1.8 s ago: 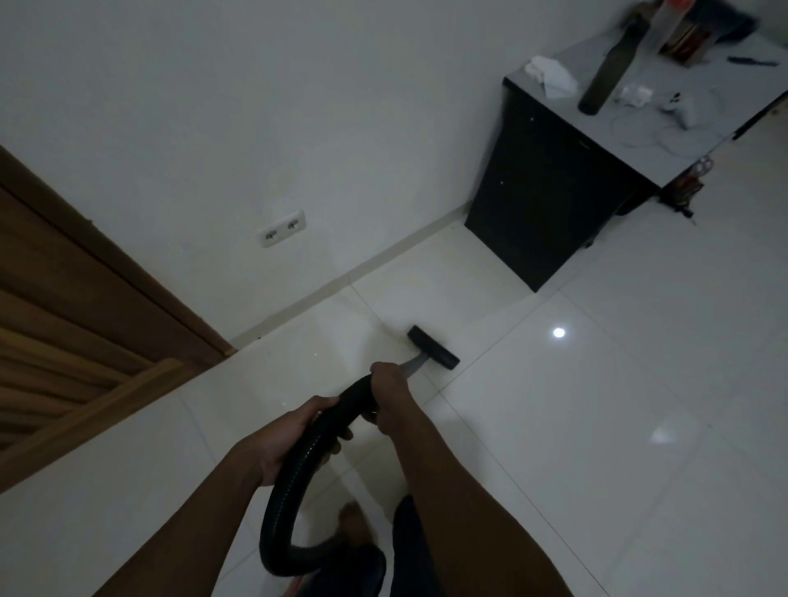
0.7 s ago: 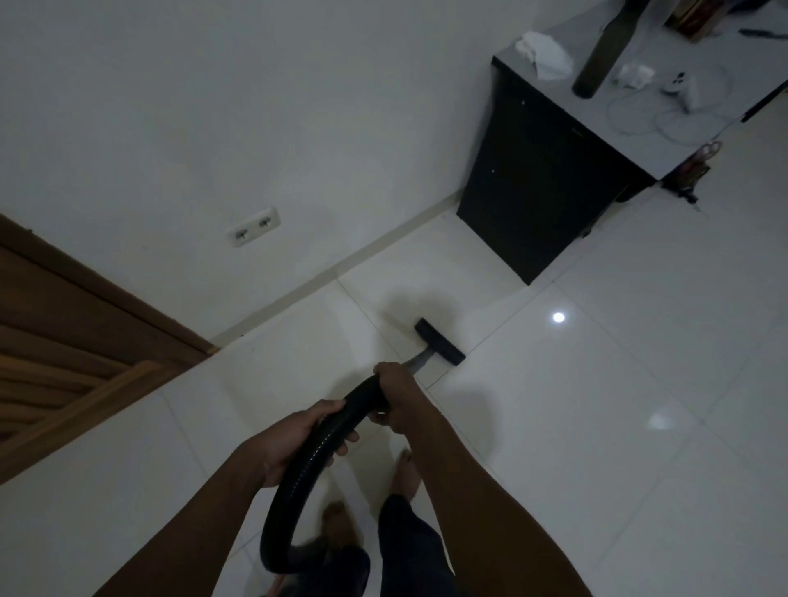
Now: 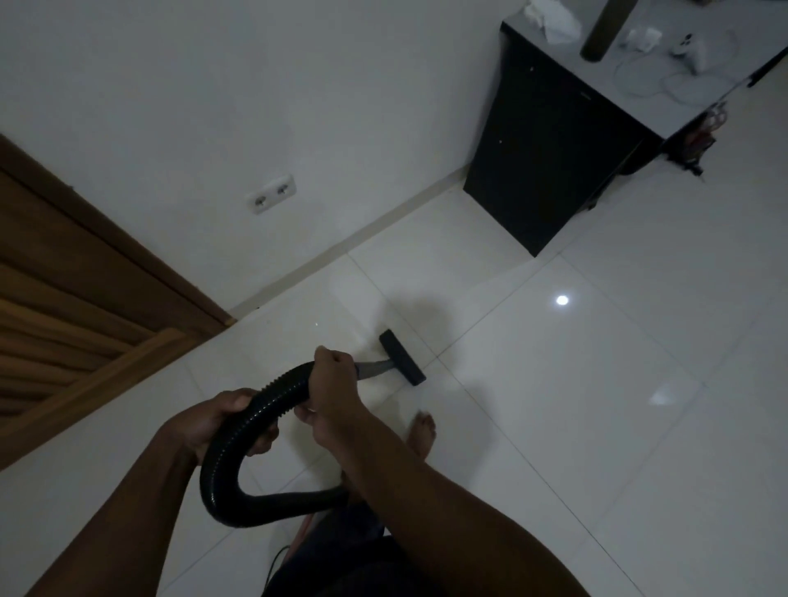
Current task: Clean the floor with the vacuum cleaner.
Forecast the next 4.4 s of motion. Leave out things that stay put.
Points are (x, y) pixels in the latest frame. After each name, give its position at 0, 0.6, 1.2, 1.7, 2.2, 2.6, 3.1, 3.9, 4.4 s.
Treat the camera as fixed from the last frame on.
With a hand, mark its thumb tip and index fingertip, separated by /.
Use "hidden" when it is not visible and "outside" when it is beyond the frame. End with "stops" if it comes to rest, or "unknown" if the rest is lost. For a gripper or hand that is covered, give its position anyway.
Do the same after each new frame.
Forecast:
red vacuum cleaner with black hose and wand: (293, 384) (276, 426) (285, 417) (340, 407) (345, 391) (385, 357) (490, 292) (473, 252) (423, 215)
left hand: (275, 389)/(294, 403) (241, 462)/(266, 466) (254, 450)/(272, 454) (318, 417)/(328, 424) (321, 412)/(337, 424) (372, 368)/(377, 386) (489, 287)/(484, 315) (487, 260)/(474, 285) (432, 214)/(428, 245)
right hand: (316, 357)/(316, 355) (293, 393)/(290, 402) (299, 390)/(293, 397) (354, 384)/(350, 390) (355, 366)/(353, 375) (393, 338)/(389, 343) (493, 279)/(491, 279) (471, 237)/(466, 246) (417, 204)/(414, 207)

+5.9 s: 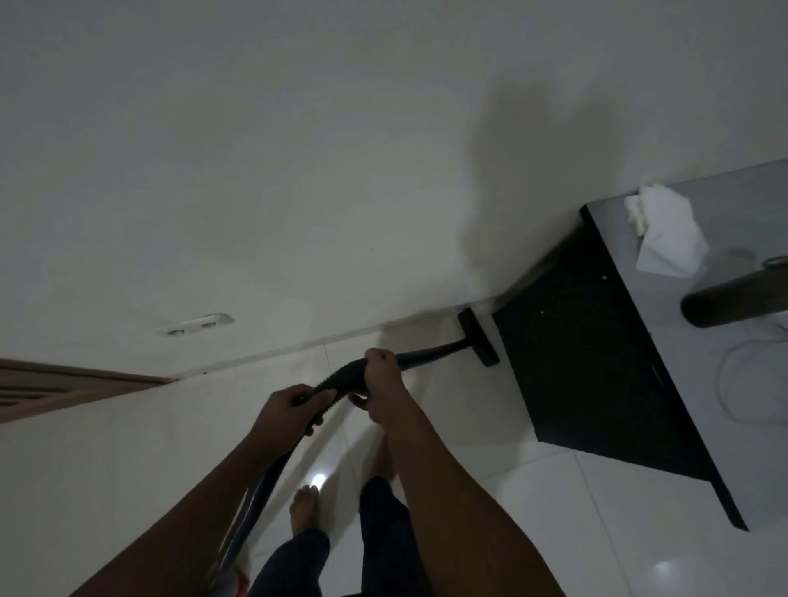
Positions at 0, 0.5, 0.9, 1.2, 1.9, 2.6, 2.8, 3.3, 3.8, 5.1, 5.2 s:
red vacuum cleaner with black hose and wand: (350, 377) (346, 400) (179, 507) outside outside outside outside outside outside outside outside
left hand: (331, 391)/(328, 405) (322, 400)/(325, 431) (112, 565)/(170, 540) outside outside outside outside outside outside outside outside
right hand: (366, 355)/(366, 352) (363, 369)/(367, 370) (202, 462)/(207, 464) outside outside outside outside outside outside outside outside

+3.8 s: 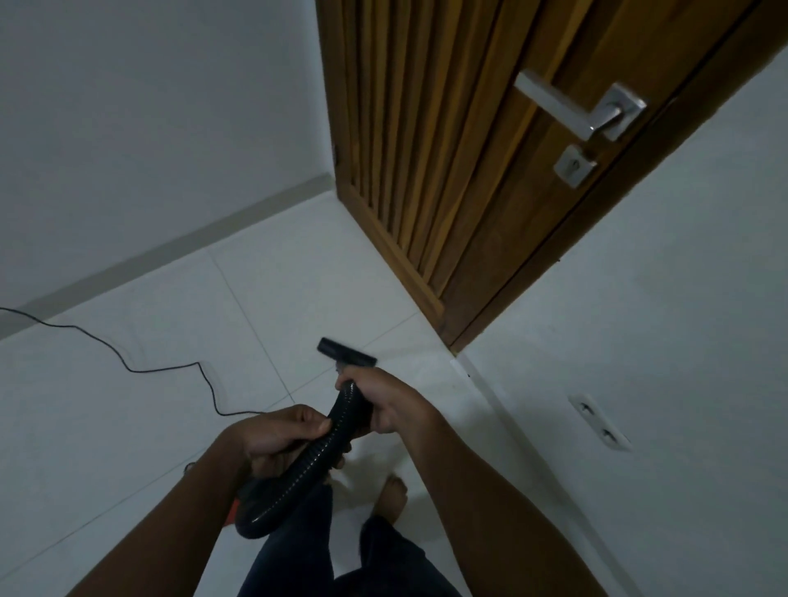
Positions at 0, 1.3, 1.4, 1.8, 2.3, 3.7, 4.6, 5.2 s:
red vacuum cleaner with black hose and wand: (348, 406) (164, 302) (140, 291) (143, 240) (163, 174) (168, 129) (39, 191) (50, 239)
left hand: (337, 428)/(344, 452) (134, 294)/(165, 334) (100, 285)/(143, 327) (108, 221)/(151, 270) (134, 152)/(161, 189) (149, 111)/(155, 130) outside/(5, 216) outside/(6, 279)
right hand: (335, 388)/(339, 391) (165, 293)/(166, 300) (147, 287)/(147, 294) (146, 241)/(149, 248) (165, 173)/(168, 183) (185, 130)/(186, 142) (86, 195)/(75, 203) (100, 231)/(95, 252)

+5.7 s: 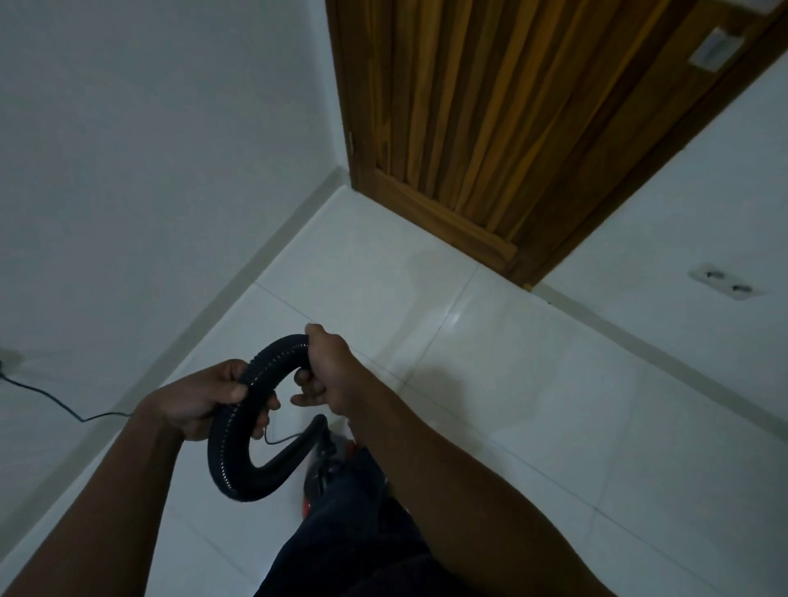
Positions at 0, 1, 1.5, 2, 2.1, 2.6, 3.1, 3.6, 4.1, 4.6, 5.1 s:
red vacuum cleaner with black hose and wand: (286, 353) (311, 379) (284, 363) (273, 385) (273, 387) (318, 413) (352, 404) (361, 383) (350, 385) (287, 392) (289, 427)
left hand: (268, 391)/(295, 402) (275, 432)/(291, 437) (266, 407)/(291, 410) (253, 417)/(279, 430) (250, 421)/(275, 432) (305, 451)/(307, 466) (323, 454)/(331, 455) (340, 411)/(362, 417) (317, 415)/(319, 429) (232, 414)/(253, 427) (232, 454)/(256, 454)
right hand: (313, 334)/(294, 356) (328, 358)/(320, 366) (309, 365)/(298, 370) (296, 374)/(280, 388) (294, 379)/(277, 391) (332, 387)/(325, 388) (378, 392)/(359, 393) (397, 366)/(381, 368) (386, 375)/(370, 373) (330, 386)/(317, 386) (329, 421)/(323, 418)

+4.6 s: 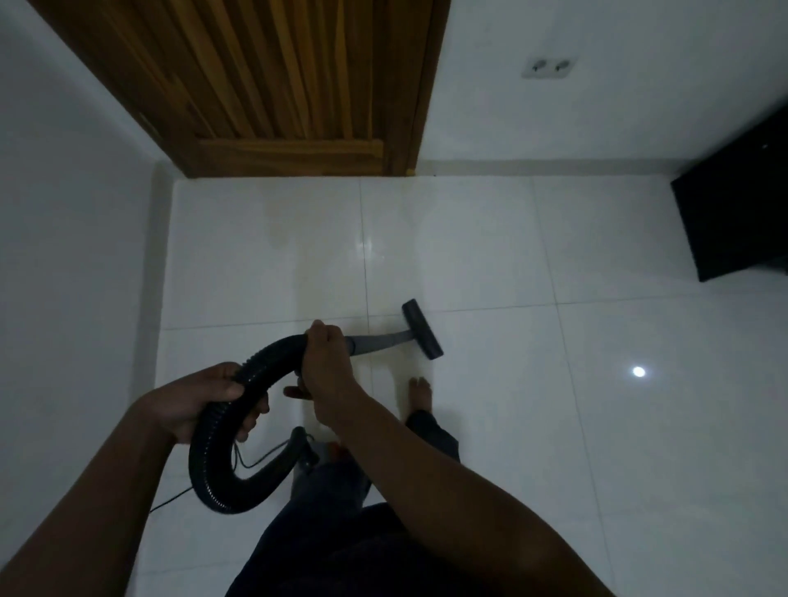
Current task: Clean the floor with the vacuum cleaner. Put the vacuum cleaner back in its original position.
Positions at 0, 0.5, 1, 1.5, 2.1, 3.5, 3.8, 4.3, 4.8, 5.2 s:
red vacuum cleaner with black hose and wand: (284, 353) (308, 381) (351, 459) (312, 550) (359, 531) (172, 455) (126, 438) (121, 362) (132, 253) (102, 235)
left hand: (252, 395)/(278, 398) (280, 422)/(298, 421) (306, 550)/(328, 517) outside (352, 576)/(343, 585) (142, 541)/(194, 520) (105, 502)/(161, 494) (95, 408)/(157, 409) (111, 262)/(174, 292) (72, 233)/(138, 267)
right hand: (317, 325)/(305, 336) (337, 356)/(330, 359) (378, 427)/(353, 449) (349, 508)/(315, 507) (389, 504)/(376, 495) (189, 405)/(184, 414) (133, 415)/(137, 423) (127, 338)/(128, 345) (137, 238)/(138, 246) (114, 229)/(112, 234)

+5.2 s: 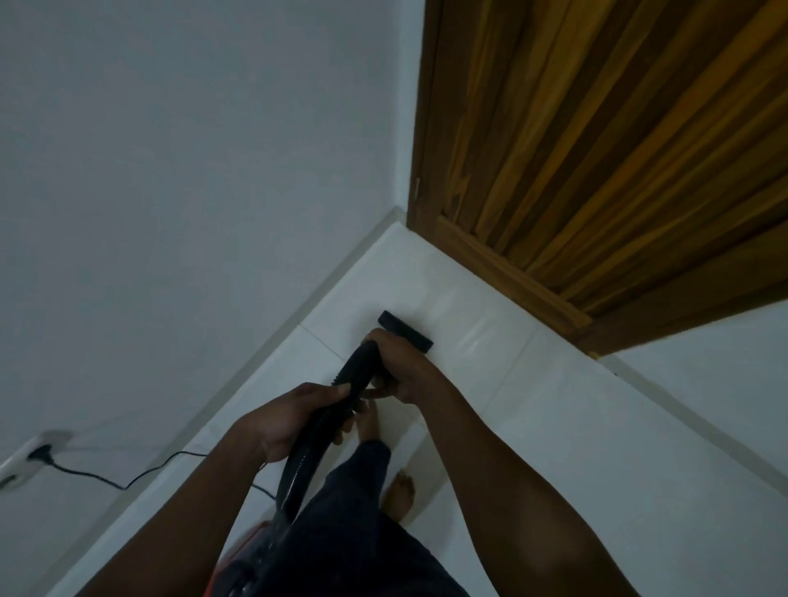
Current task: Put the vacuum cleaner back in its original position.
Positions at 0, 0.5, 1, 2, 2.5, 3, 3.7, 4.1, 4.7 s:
red vacuum cleaner with black hose and wand: (359, 367) (344, 268) (351, 180) (425, 67) (434, 61) (388, 107) (346, 232) (360, 258) (359, 321)
left hand: (354, 392)/(362, 412) (331, 276)/(343, 309) (338, 173)/(349, 220) (425, 59)/(421, 89) (433, 47)/(428, 76) (373, 90)/(375, 115) (311, 207)/(315, 208) (323, 227)/(317, 220) (342, 372)/(316, 359)
right hand: (367, 352)/(363, 358) (354, 261)/(350, 267) (359, 177)/(350, 186) (426, 72)/(416, 82) (445, 67)/(436, 104) (379, 137)/(388, 137) (337, 253)/(347, 259) (349, 289)/(361, 281) (349, 344)/(356, 334)

